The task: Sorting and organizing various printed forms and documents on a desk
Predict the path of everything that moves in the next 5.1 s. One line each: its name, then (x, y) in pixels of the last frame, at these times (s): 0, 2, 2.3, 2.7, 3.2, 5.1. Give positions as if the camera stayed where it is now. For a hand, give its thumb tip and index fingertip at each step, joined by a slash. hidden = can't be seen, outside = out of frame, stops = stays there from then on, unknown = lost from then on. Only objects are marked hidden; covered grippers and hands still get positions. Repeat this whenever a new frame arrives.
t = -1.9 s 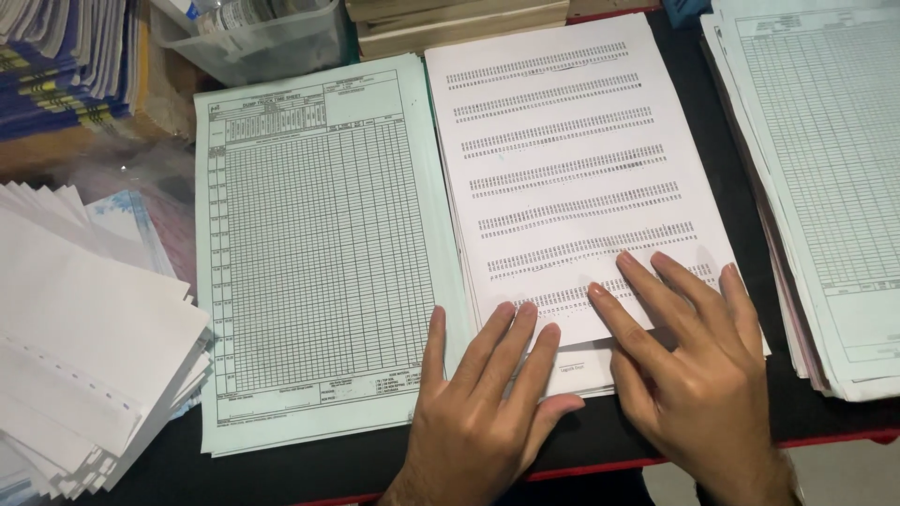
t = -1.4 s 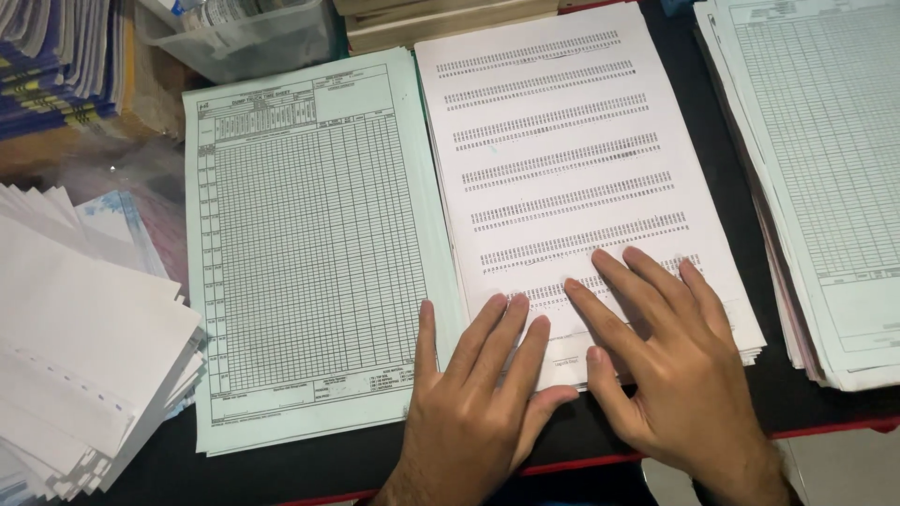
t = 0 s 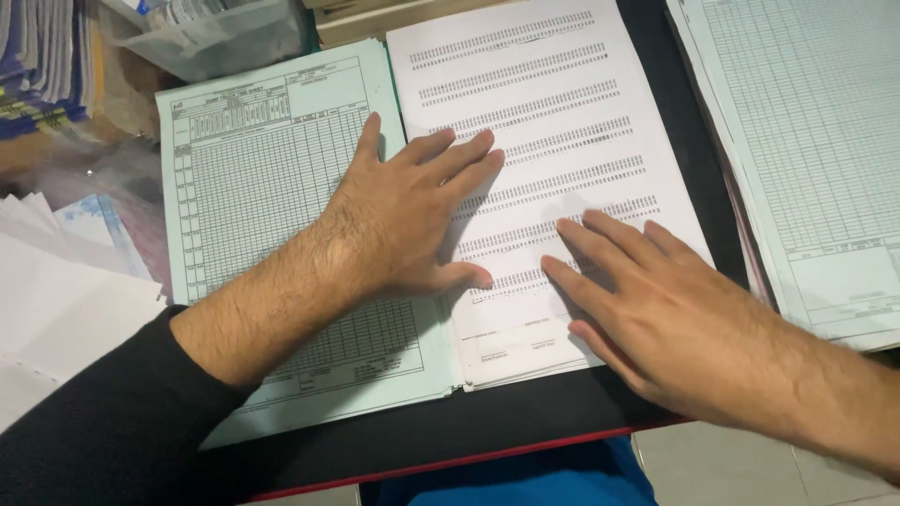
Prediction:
white sheet with rows of numbers: (541, 166) (506, 171) stops
green grid form: (813, 141) (813, 141) (813, 141) (813, 141) (813, 141) (425, 243)
left hand: (488, 284)/(499, 151) (14, 107)/outside (20, 147)/outside unknown
right hand: (571, 331)/(547, 259) (538, 317)/(508, 151) (539, 314)/(508, 149) (540, 315)/(509, 151) (595, 340)/(588, 215) unknown

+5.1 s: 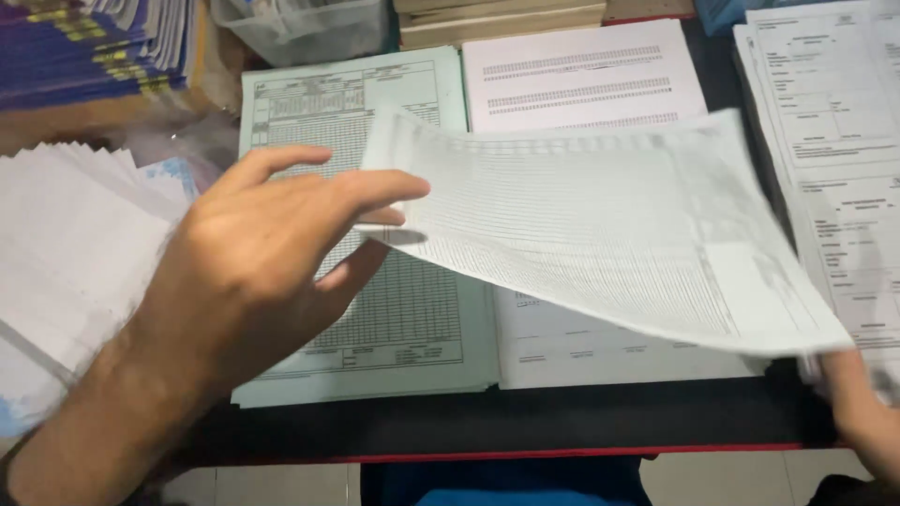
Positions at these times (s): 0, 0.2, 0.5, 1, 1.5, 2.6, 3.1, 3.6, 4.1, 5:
green grid form: (591, 225) (396, 222) (392, 265) (344, 249) (349, 235) (351, 247) (354, 239) stops
left hand: (384, 220)/(412, 200) (344, 329)/(387, 304) (412, 415)/(447, 395) (405, 398)/(373, 270) (383, 343)/(353, 245) (379, 349)/(348, 254) (380, 378)/(354, 276) (385, 397)/(358, 294) (395, 446)/(373, 338) (381, 446)/(382, 351)

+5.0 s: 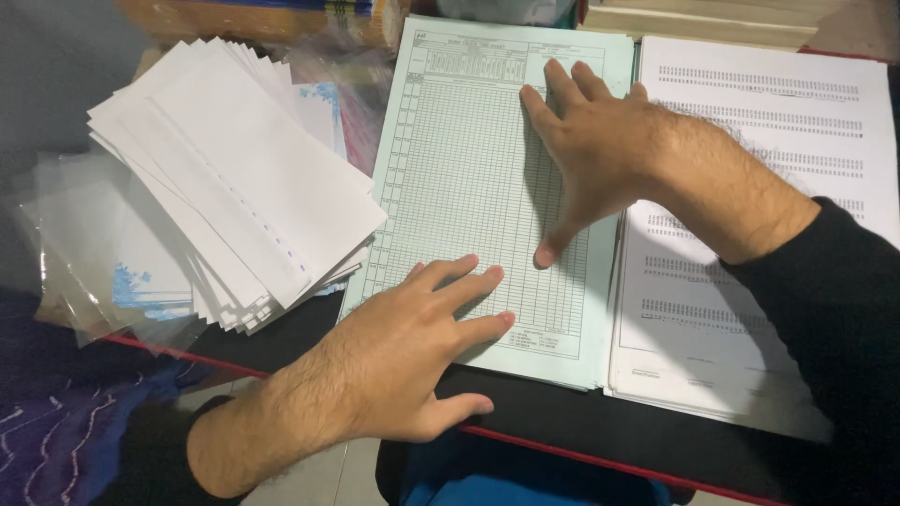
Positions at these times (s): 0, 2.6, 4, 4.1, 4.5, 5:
left hand: (487, 410)/(506, 320) (451, 188)/(477, 35) unknown
right hand: (541, 276)/(523, 87) (543, 324)/(488, 142) outside outside outside outside

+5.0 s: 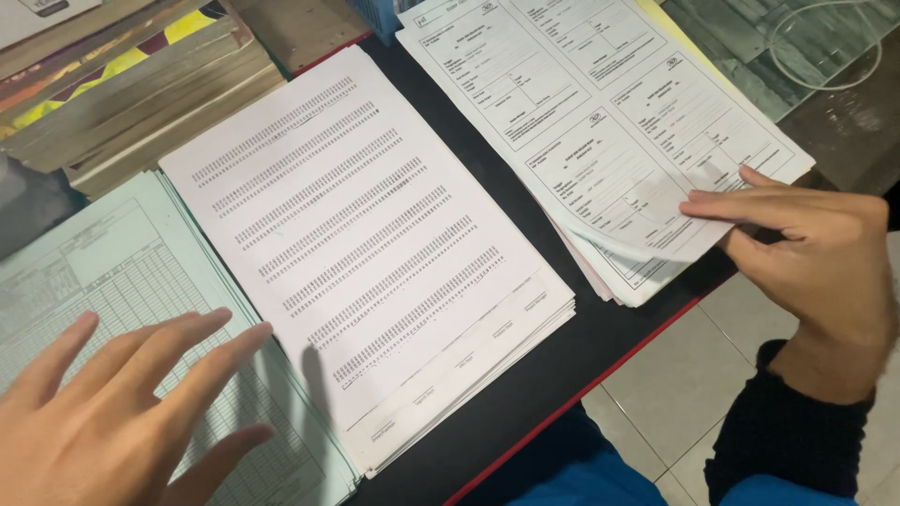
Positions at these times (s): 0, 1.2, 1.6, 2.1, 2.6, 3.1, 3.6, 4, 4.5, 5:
white four-panel form: (598, 91) (347, 261) (343, 243) (348, 234) stops
left hand: (265, 425)/(257, 324) (250, 328)/(229, 261) (263, 335)/(246, 262) (275, 338)/(249, 255) (286, 338)/(252, 251) (302, 339)/(253, 250) (302, 342)/(247, 252) (303, 345)/(249, 255) (331, 341)/(259, 223) (331, 347)/(248, 198)
right hand: (738, 210)/(696, 196) (422, 411)/(404, 414) (421, 406)/(397, 401) (429, 424)/(399, 393) (461, 388)/(408, 345) (411, 326)/(307, 253) (436, 285)/(306, 166) (464, 258)/(332, 115) (467, 264)/(324, 121) (468, 270)/(301, 139)

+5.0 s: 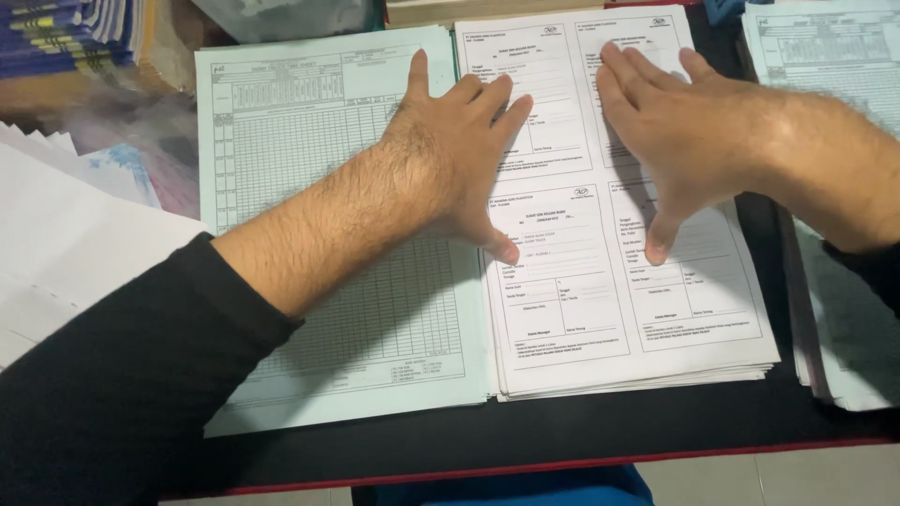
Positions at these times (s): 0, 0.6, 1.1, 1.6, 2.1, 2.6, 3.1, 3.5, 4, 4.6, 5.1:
green grid form: (837, 197) (837, 197) (837, 197) (879, 239) (787, 217) (503, 238) (451, 230) (399, 233) (371, 219) (360, 219) (360, 219)
left hand: (520, 266)/(526, 95) (508, 281)/(532, 91) (531, 238)/(530, 105) (521, 205)/(541, 105) (554, 373)/(646, 249) (384, 359)/(402, 376) (365, 434)/(366, 416) (305, 427)/(306, 407) (315, 430)/(301, 380) (331, 440)/(313, 376) (336, 442)/(314, 378)
right hand: (658, 272)/(596, 67) (673, 297)/(670, 84) (810, 370)/(853, 250) outside (817, 392)/(771, 329) (571, 444)/(525, 382) (504, 437)/(473, 369) (472, 388)/(417, 377) (479, 433)/(460, 370) (432, 407)/(380, 330) (333, 350)/(256, 250)

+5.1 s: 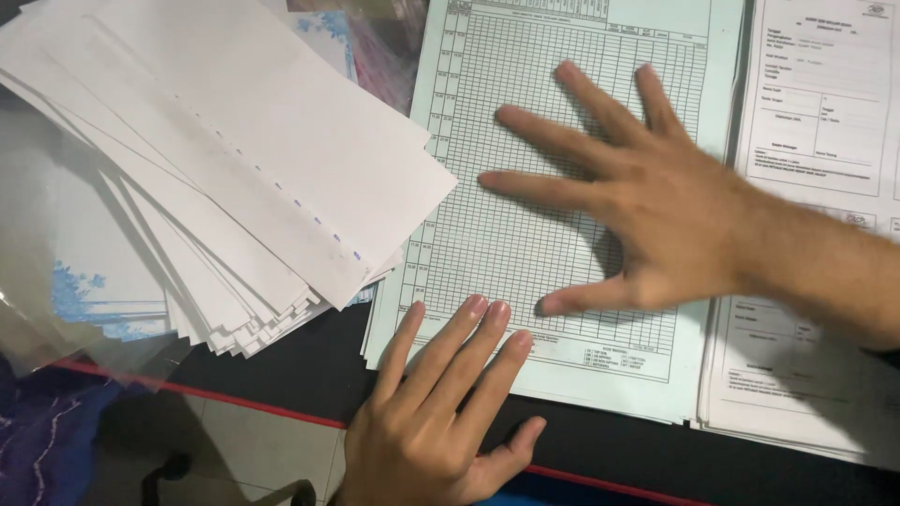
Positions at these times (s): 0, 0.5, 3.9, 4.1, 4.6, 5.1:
right hand: (548, 310)/(483, 173) (554, 218)/(525, 48) outside outside outside outside

